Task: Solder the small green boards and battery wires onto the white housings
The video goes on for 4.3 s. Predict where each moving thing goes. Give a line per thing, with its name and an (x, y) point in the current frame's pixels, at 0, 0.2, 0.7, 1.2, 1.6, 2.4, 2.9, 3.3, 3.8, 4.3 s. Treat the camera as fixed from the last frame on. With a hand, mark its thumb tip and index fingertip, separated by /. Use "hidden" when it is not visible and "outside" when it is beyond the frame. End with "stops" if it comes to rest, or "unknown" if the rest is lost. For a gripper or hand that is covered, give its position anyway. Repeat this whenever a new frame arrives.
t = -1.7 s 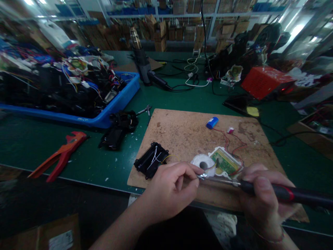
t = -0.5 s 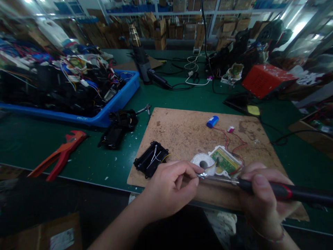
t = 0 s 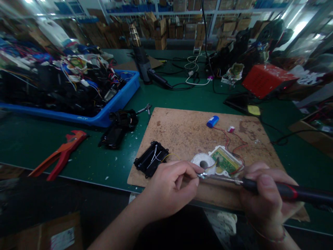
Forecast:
black and red soldering iron: (273, 189) (271, 189) (270, 189) (272, 188) (271, 188) (277, 188) (265, 175) (249, 176) (248, 172) (251, 177)
left hand: (195, 180)/(192, 186) (194, 180)/(192, 186) (195, 181)/(193, 187) (195, 180)/(193, 187) (195, 180)/(192, 187) (195, 180)/(193, 187) (195, 180)/(194, 187) (195, 181)/(194, 185) (130, 175)/(132, 178) (176, 171)/(185, 165)
right hand: (257, 174)/(250, 184) (256, 175)/(248, 183) (253, 174)/(248, 185) (257, 172)/(251, 184) (256, 173)/(250, 184) (267, 173)/(260, 183) (238, 161)/(245, 150) (212, 163)/(228, 144) stops

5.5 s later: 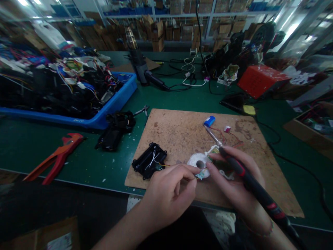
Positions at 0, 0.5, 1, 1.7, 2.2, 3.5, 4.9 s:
black and red soldering iron: (246, 176) (271, 169) (275, 177) (262, 180) (260, 179) (266, 179) (244, 176)
left hand: (192, 182)/(194, 184) (191, 183)/(194, 184) (191, 184)/(193, 185) (192, 182)/(193, 184) (192, 182)/(194, 184) (191, 183)/(193, 185) (157, 158)/(162, 155)
right hand: (208, 165)/(222, 147) (258, 162)/(257, 146) (274, 168)/(258, 173) (251, 168)/(245, 178) (247, 166)/(244, 178) (259, 166)/(251, 176) (207, 166)/(217, 151)

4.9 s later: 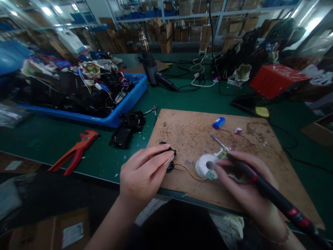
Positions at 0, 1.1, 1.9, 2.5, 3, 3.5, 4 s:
black and red soldering iron: (258, 180) (258, 185) (256, 185) (255, 183) (268, 182) (281, 181) (276, 182)
left hand: (168, 157)/(174, 154) (204, 182)/(206, 186) (203, 183)/(206, 185) (201, 178)/(203, 181) stops
right hand: (217, 168)/(228, 153) (218, 166)/(227, 154) (219, 181)/(231, 158) (216, 177)/(231, 155) unknown

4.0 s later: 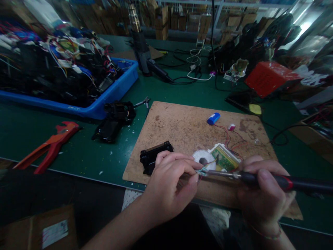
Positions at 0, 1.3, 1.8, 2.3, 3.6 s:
black and red soldering iron: (271, 181) (273, 181) (278, 181) outside hidden
black plastic housing with wires: (156, 156) (156, 156) (156, 156) (156, 156) (170, 151)
left hand: (194, 176)/(195, 180) (194, 175)/(195, 178) (194, 176)/(195, 180) (191, 174)/(195, 180) (177, 182)/(181, 168)
right hand: (257, 172)/(247, 175) (261, 171)/(249, 174) (266, 171)/(256, 176) outside (252, 158)/(233, 153)

